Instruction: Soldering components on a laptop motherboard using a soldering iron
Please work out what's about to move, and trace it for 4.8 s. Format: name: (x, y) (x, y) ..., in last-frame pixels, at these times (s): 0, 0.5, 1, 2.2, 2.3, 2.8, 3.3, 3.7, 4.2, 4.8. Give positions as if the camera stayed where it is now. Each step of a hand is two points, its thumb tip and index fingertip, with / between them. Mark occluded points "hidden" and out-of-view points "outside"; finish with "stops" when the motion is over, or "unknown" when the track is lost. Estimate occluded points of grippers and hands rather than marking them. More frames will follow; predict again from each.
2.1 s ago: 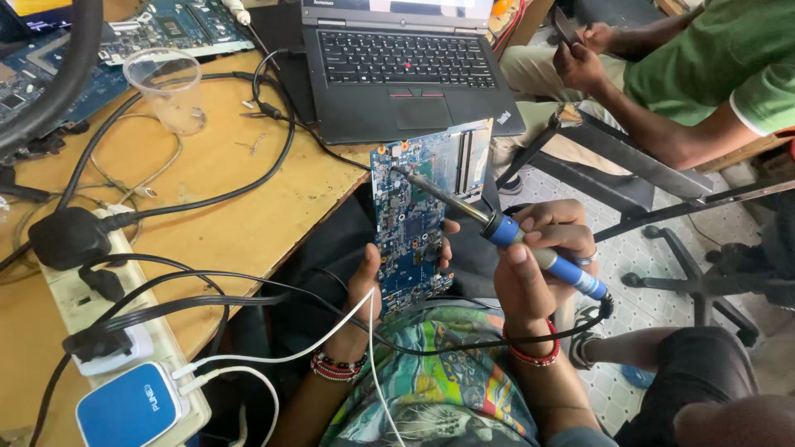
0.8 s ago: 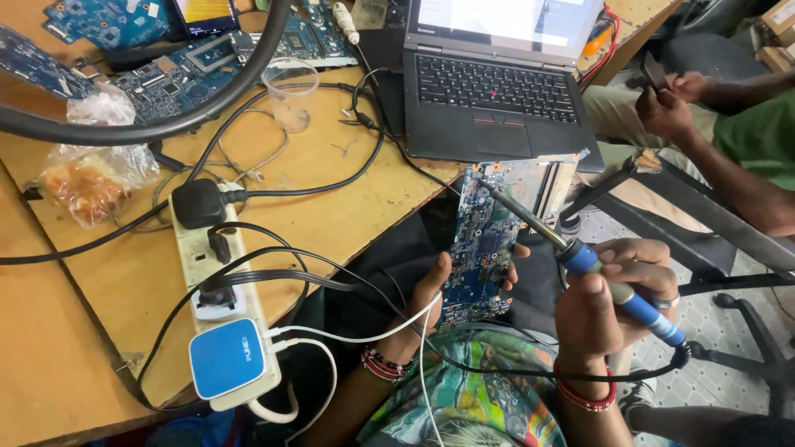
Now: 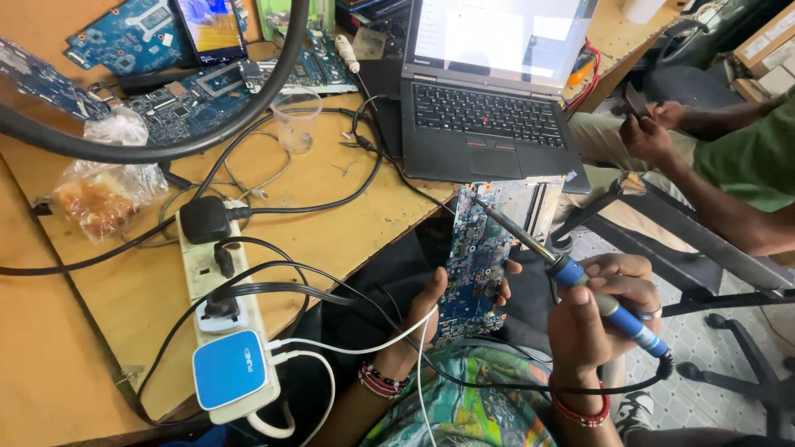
blue-handled soldering iron: (568, 273) (568, 273) (572, 270) (582, 264) (580, 264) (579, 262) (580, 267) (583, 269) (572, 269) (564, 271)
left hand: (440, 269)/(507, 263) (441, 268)/(508, 263) (445, 267)/(515, 266) (448, 259)/(520, 263) (448, 259)/(519, 261) (453, 259)/(522, 259) (452, 262)/(522, 259) (456, 262)/(526, 263) (439, 264)/(513, 264) (432, 263)/(507, 263)
right hand: (583, 290)/(594, 293) (586, 293)/(597, 294) (588, 287)/(603, 291) (589, 278)/(607, 281) (586, 282)/(606, 282) (595, 276)/(612, 285) (594, 282)/(610, 291) (598, 283)/(612, 292) (578, 286)/(599, 288) (570, 285)/(591, 288)

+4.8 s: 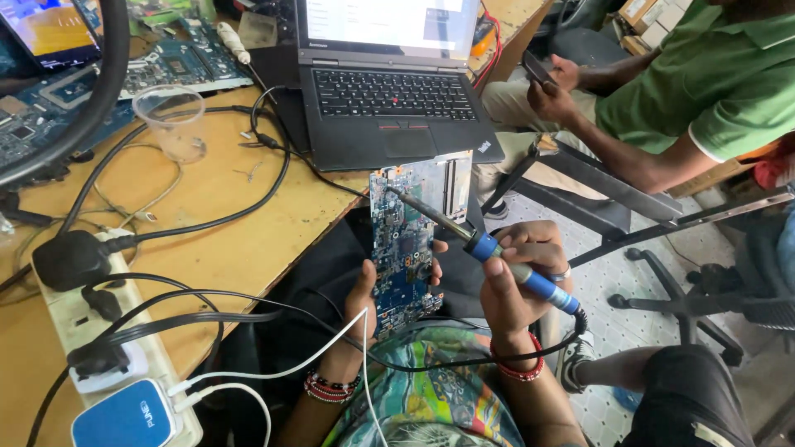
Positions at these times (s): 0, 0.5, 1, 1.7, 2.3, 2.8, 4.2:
blue-handled soldering iron: (483, 247) (485, 247) (486, 247) (531, 237) (514, 248) (504, 253) (501, 247)
left hand: (361, 261)/(437, 246) (359, 262)/(435, 248) (360, 263)/(436, 250) (363, 258)/(449, 252) (354, 252)/(455, 256) stops
right hand: (489, 260)/(510, 259) (490, 259)/(512, 260) (499, 260)/(517, 260) (554, 251)/(566, 254) (525, 268)/(554, 264) (515, 273)/(542, 269) (515, 265)/(537, 263)

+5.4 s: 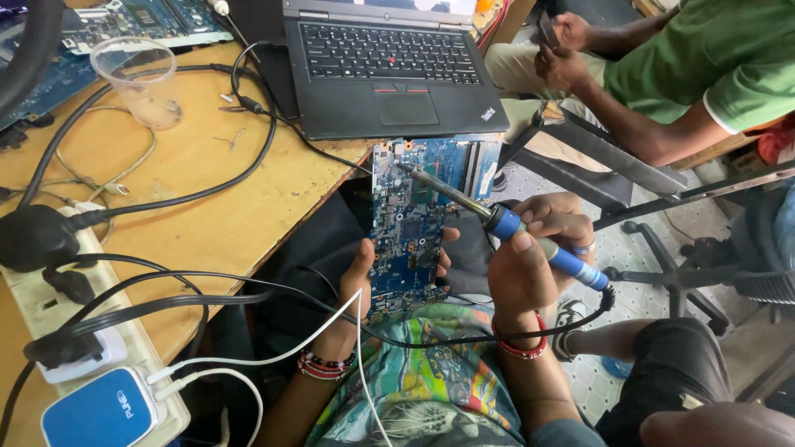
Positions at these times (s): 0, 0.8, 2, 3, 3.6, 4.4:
blue laptop motherboard: (412, 223) (414, 223) (415, 222) (413, 220) (402, 221) (383, 203)
left hand: (352, 238)/(450, 231) (358, 237)/(449, 231) (355, 239)/(446, 231) (357, 235)/(446, 231) (328, 245)/(384, 283) (334, 232)/(405, 233)
right hand: (519, 239)/(542, 237) (523, 238)/(545, 237) (520, 249)/(539, 248) (522, 248)/(534, 248) (509, 243)/(520, 244) (525, 220)/(523, 227)

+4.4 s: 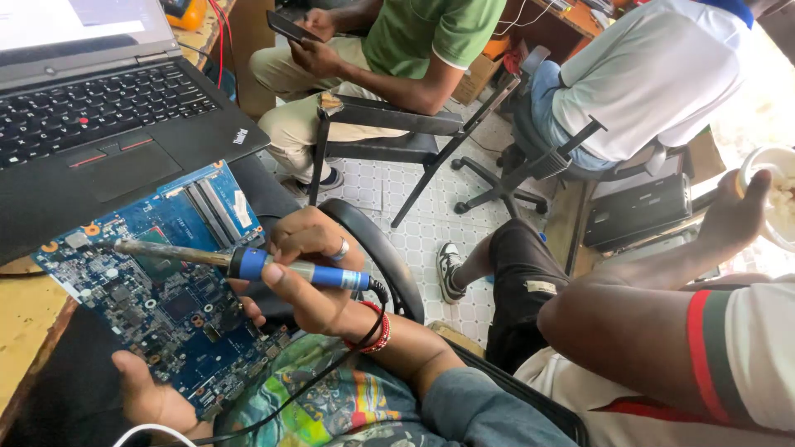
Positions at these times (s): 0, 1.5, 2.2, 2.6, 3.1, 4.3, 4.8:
blue laptop motherboard: (171, 288) (184, 296) (189, 295) (193, 292) (170, 288) (197, 277) (186, 282)
blue-handled soldering iron: (248, 263) (268, 257) (264, 265) (259, 268) (264, 258) (261, 263) (265, 265)
left hand: (123, 354)/(218, 304) (114, 356)/(233, 276) (134, 353)/(239, 285) (134, 347)/(237, 282) (115, 346)/(197, 270) (131, 335)/(237, 273) (155, 331)/(221, 275)
right hand: (271, 264)/(283, 265) (287, 260)/(306, 252) (277, 275)/(300, 267) (271, 285)/(296, 271) (280, 266)/(306, 251) (272, 272)/(301, 263) (279, 277)/(305, 268)

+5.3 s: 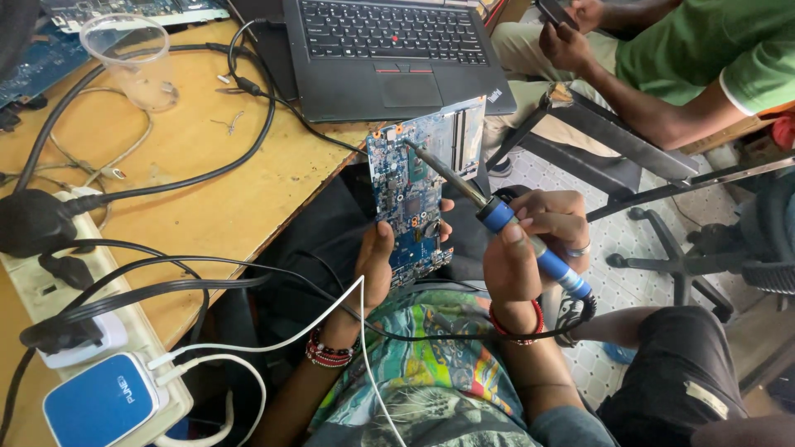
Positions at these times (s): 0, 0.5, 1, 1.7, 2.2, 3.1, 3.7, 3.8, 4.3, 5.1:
blue-handled soldering iron: (496, 215) (496, 211) (499, 209) (535, 170) stops
left hand: (382, 221)/(435, 204) (376, 222)/(438, 206) (375, 221)/(445, 206) (369, 221)/(436, 202) (400, 228)/(449, 206) (388, 227)/(429, 213) (413, 235)/(453, 227) (388, 225)/(444, 221) stops
right hand: (509, 229)/(528, 234) (512, 223)/(529, 228) (513, 221)/(531, 224) (559, 195)/(585, 181) (574, 196)/(590, 176) (574, 186)/(590, 170) (575, 189)/(590, 173) (579, 193)/(594, 177) (581, 188)/(599, 176) (574, 185)/(589, 172)

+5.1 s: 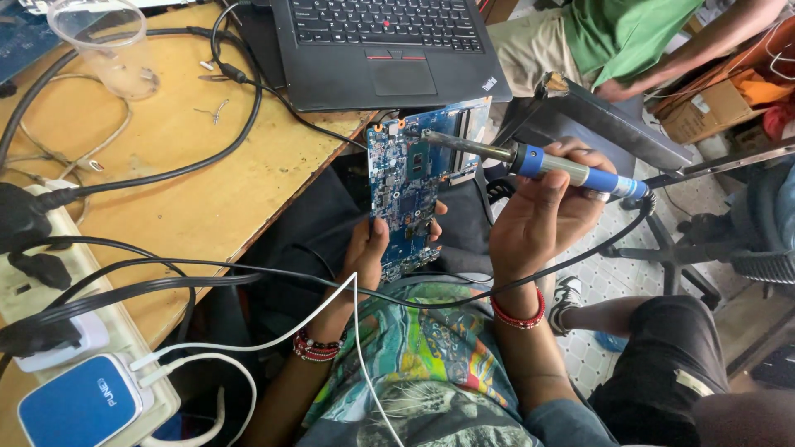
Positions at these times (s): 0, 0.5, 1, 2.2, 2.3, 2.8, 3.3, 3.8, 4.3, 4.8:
blue-handled soldering iron: (527, 160) (524, 161) (537, 171) (530, 169) (529, 171) (528, 166) (525, 165) (516, 157) stops
left hand: (385, 214)/(437, 216) (378, 211)/(440, 219) (353, 222)/(436, 201) (381, 219)/(433, 213) (376, 219)/(433, 219) (386, 214)/(440, 229) (386, 209)/(443, 231) (390, 216)/(441, 207) (347, 222)/(442, 203) (346, 194)/(435, 193)
right hand: (568, 174)/(583, 161) (565, 176)/(580, 160) (584, 192)/(594, 174) (574, 186)/(590, 172) (574, 188)/(588, 175) (571, 182)/(587, 170) (564, 181)/(581, 169) (551, 172)/(572, 162) stops

